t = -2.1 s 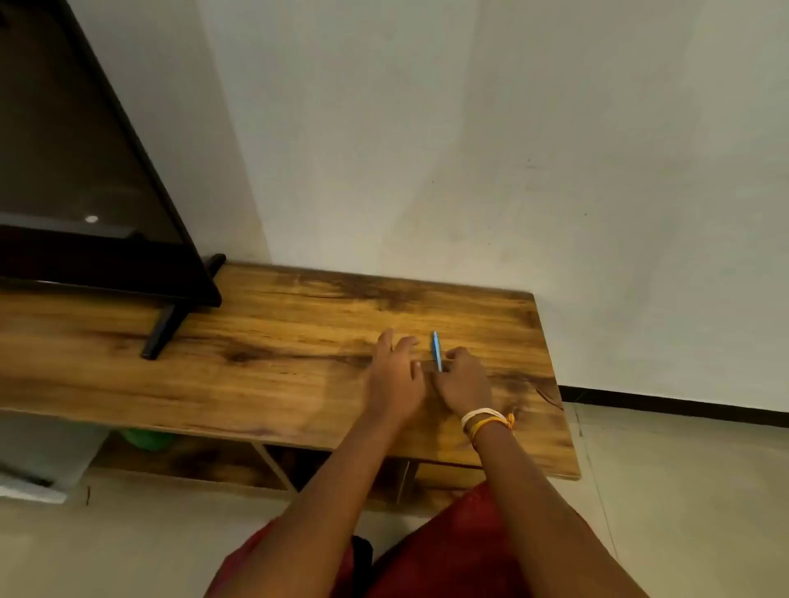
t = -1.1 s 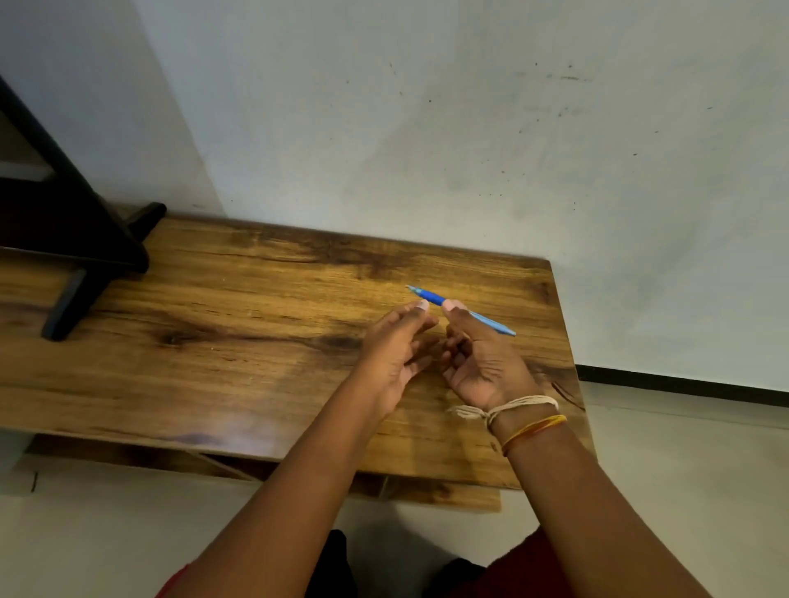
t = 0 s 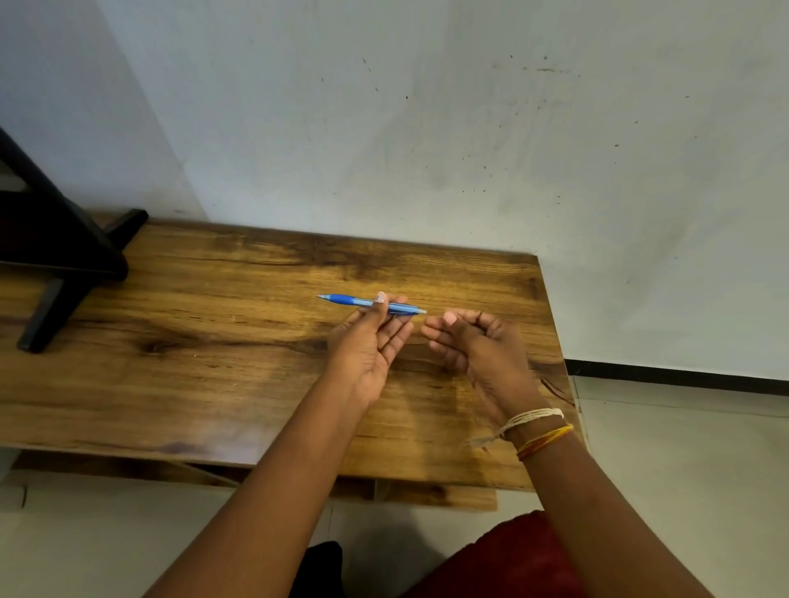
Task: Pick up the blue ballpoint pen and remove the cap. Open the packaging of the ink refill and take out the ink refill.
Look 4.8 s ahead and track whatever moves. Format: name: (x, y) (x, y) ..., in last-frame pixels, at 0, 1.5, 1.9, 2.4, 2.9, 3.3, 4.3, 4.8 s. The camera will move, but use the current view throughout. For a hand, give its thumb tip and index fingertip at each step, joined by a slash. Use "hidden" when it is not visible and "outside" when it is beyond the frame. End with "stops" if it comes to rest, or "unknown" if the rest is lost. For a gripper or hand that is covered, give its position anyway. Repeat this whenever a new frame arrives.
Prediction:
blue pen: (372, 305) (382, 310) (377, 307) (392, 312) (398, 317) (404, 315) (428, 313) (416, 310)
square blue case lid: hidden hidden (412, 326) hidden hidden hidden hidden (398, 311)
tiny white pen plug: (423, 311) (434, 323) (465, 329) (497, 335) stops
left hand: (389, 296)/(398, 296) (399, 304)/(409, 305) (394, 302)/(407, 302) (414, 312)/(420, 312) (417, 316)/(422, 317) (424, 321)/(422, 320) (380, 338)/(379, 343) (370, 324)/(369, 317)
right hand: (447, 314)/(439, 312) (435, 325)/(432, 322) (449, 321)/(448, 320) (499, 331)/(503, 331) (507, 335)/(504, 330) (435, 342)/(436, 337) (443, 313)/(449, 318) (397, 309)/(397, 313)

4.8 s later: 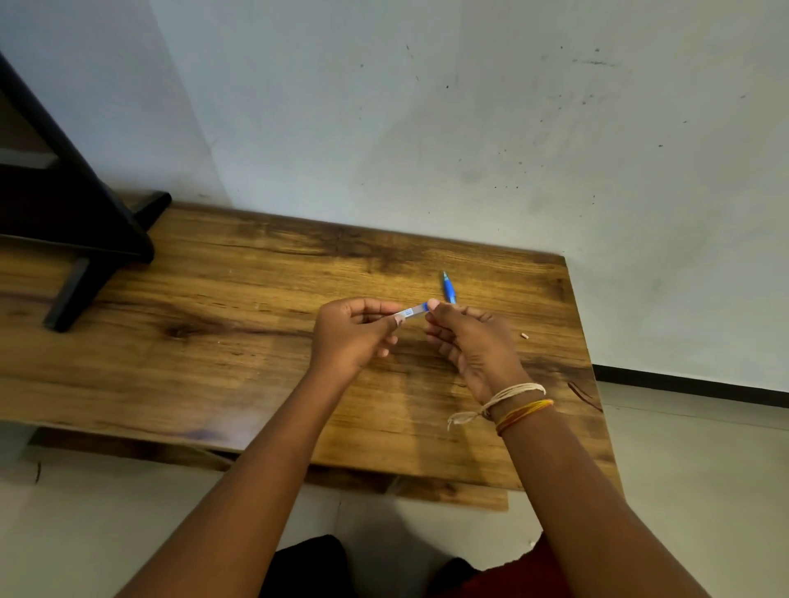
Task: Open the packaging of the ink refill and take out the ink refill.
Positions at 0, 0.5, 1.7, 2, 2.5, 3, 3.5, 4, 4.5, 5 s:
small translucent refill case: (408, 313) (354, 307) (349, 309) (357, 312) (367, 309) (355, 313) (360, 325) (373, 336) hidden hidden
square blue case lid: (428, 306) (388, 307) (406, 328) hidden hidden hidden (410, 327) stops
thin dark refill stick: hidden hidden hidden hidden hidden (393, 325) (407, 314) (408, 312) (412, 308) (401, 298)
left hand: (400, 318)/(399, 310) (370, 297)/(378, 305) (363, 299)/(371, 306) (365, 303)/(369, 311) (377, 296)/(376, 312) (366, 300)/(362, 311) (370, 309)/(355, 314) (384, 310)/(365, 314) (411, 305)/(408, 309) (404, 302)/(402, 304)
right hand: (428, 304)/(426, 308) (386, 307)/(379, 310) (411, 319)/(417, 331) (399, 319)/(387, 320) (398, 325)/(381, 325) (396, 339)/(384, 325) (418, 322)/(415, 317) (418, 320)/(416, 315) (423, 311)/(422, 308) (452, 329)/(464, 332)

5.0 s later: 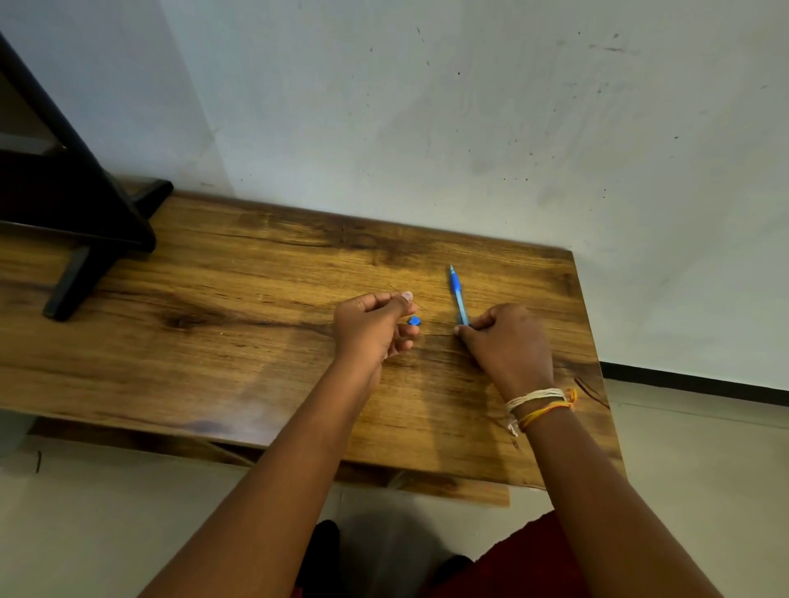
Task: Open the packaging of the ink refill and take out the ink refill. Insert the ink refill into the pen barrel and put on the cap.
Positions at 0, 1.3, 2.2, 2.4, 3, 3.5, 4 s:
blue pen: (460, 302) (455, 289) (455, 292) (454, 293) (442, 288) (436, 306) (456, 306)
thin dark refill stick: (407, 292) (422, 262) (425, 266) (424, 266) hidden hidden hidden
left hand: (410, 296)/(408, 298) (413, 257)/(414, 253) (411, 256)/(413, 256) (416, 261)/(416, 257) (416, 273)/(423, 259) (443, 277)/(440, 255) (461, 272)/(462, 256)
right hand: (458, 325)/(471, 328) (442, 289)/(444, 259) (441, 292)/(439, 263) (441, 292)/(436, 263) (435, 295)/(435, 265) (434, 294)/(445, 262) (534, 326)/(535, 325)

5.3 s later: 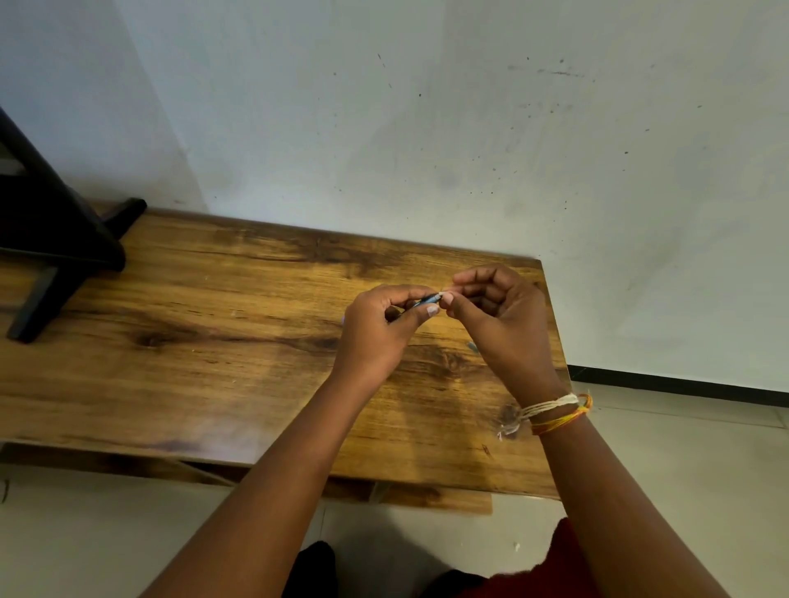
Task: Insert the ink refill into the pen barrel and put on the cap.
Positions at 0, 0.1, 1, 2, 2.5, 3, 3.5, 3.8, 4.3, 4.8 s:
blue pen: (413, 307) (413, 308) (392, 320) (400, 316) (397, 318) (397, 318) (393, 314) (386, 315) (424, 315) (498, 309)
translucent blue pen end cap: (472, 345) (472, 345) hidden hidden hidden (447, 300) (431, 297) (423, 299) (455, 283) (543, 277)
left hand: (434, 303)/(434, 289) (434, 302)/(434, 287) (435, 312)/(434, 297) (434, 305)/(432, 289) (436, 304)/(435, 290) (436, 308)/(433, 291) (431, 300)/(424, 288) (423, 302)/(418, 291) (427, 323)/(431, 274) (400, 311)/(416, 331)
right hand: (442, 295)/(456, 278) (442, 296)/(456, 278) (440, 309)/(443, 294) (465, 294)/(462, 274) (456, 298)/(448, 282) (451, 302)/(463, 272) (449, 302)/(450, 269) (453, 314)/(443, 269) (433, 300)/(420, 307) (550, 266)/(523, 297)

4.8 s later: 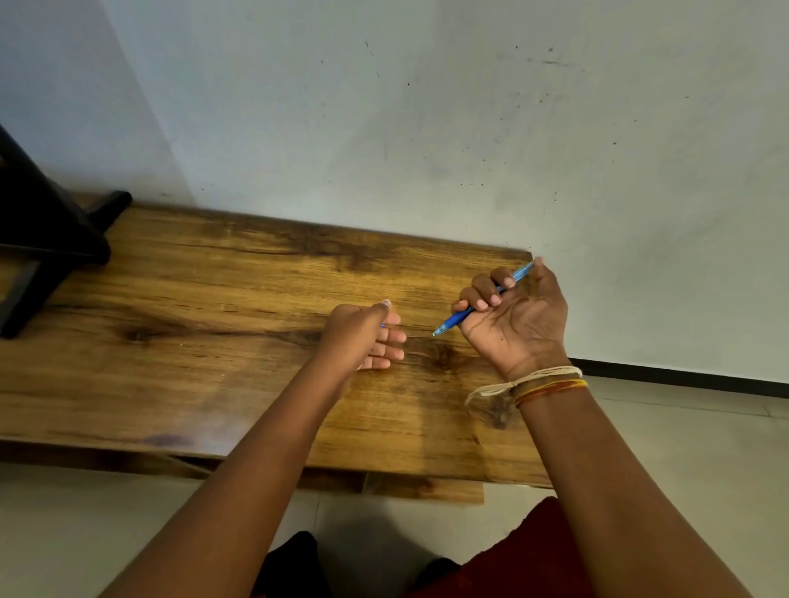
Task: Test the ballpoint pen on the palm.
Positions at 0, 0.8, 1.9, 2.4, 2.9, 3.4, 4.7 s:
blue pen: (485, 298) (465, 293) (462, 292) (457, 296) (460, 294) (465, 295) (466, 297)
translucent blue pen end cap: (528, 266) (489, 252) (491, 253) (487, 257) (491, 255) (499, 257) (487, 257)
left hand: (388, 302)/(403, 321) (388, 304)/(421, 350) (392, 307)/(426, 351) (387, 307)/(422, 351) (387, 306)/(423, 352) (388, 305)/(424, 351) (395, 305)/(431, 350)
right hand: (535, 255)/(509, 286) (494, 238)/(477, 283) (497, 238)/(479, 279) (492, 243)/(473, 285) (496, 241)/(478, 284) (505, 244)/(486, 284) (495, 240)/(474, 284)

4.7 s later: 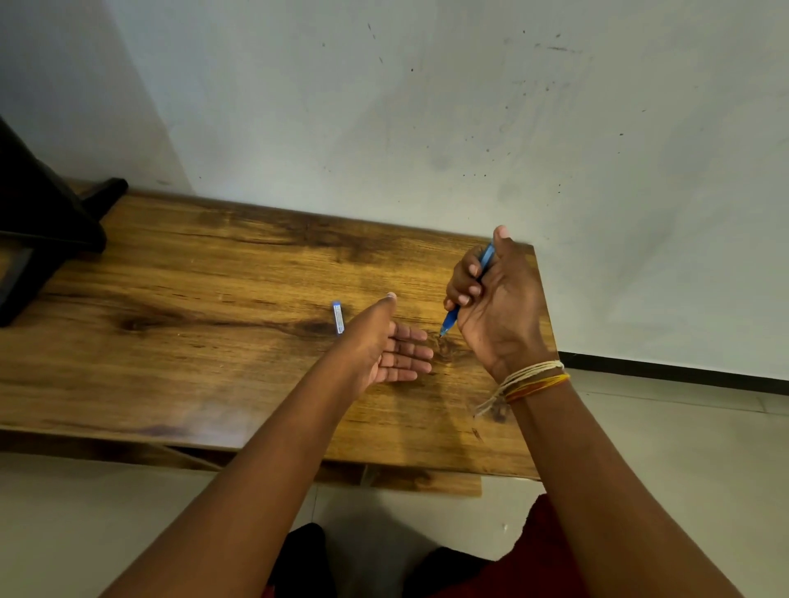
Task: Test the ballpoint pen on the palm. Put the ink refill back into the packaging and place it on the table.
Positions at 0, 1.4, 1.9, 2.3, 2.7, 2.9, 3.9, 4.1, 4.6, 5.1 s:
blue pen: (469, 289) (477, 287) (486, 294) (484, 295) (479, 297) (479, 297) (465, 297) (449, 297) (424, 318) (429, 320)
translucent blue pen end cap: (491, 248) (521, 252) (534, 271) (531, 276) (526, 276) (526, 276) (500, 273) (479, 269) (428, 279) (434, 283)
left hand: (396, 296)/(431, 343) (393, 299)/(436, 344) (390, 300)/(436, 336) (390, 300)/(438, 334) (388, 300)/(432, 332) (386, 301)/(430, 332) (383, 300)/(419, 333) (380, 319)/(389, 333) (325, 317)/(330, 326) (351, 323)/(335, 326)
right hand: (498, 231)/(477, 275) (528, 239)/(502, 273) (539, 261)/(514, 282) (534, 267)/(515, 285) (528, 267)/(511, 287) (527, 265)/(510, 285) (476, 281)/(472, 266) (447, 286)/(442, 272) (417, 301)/(428, 307) (449, 296)/(443, 305)

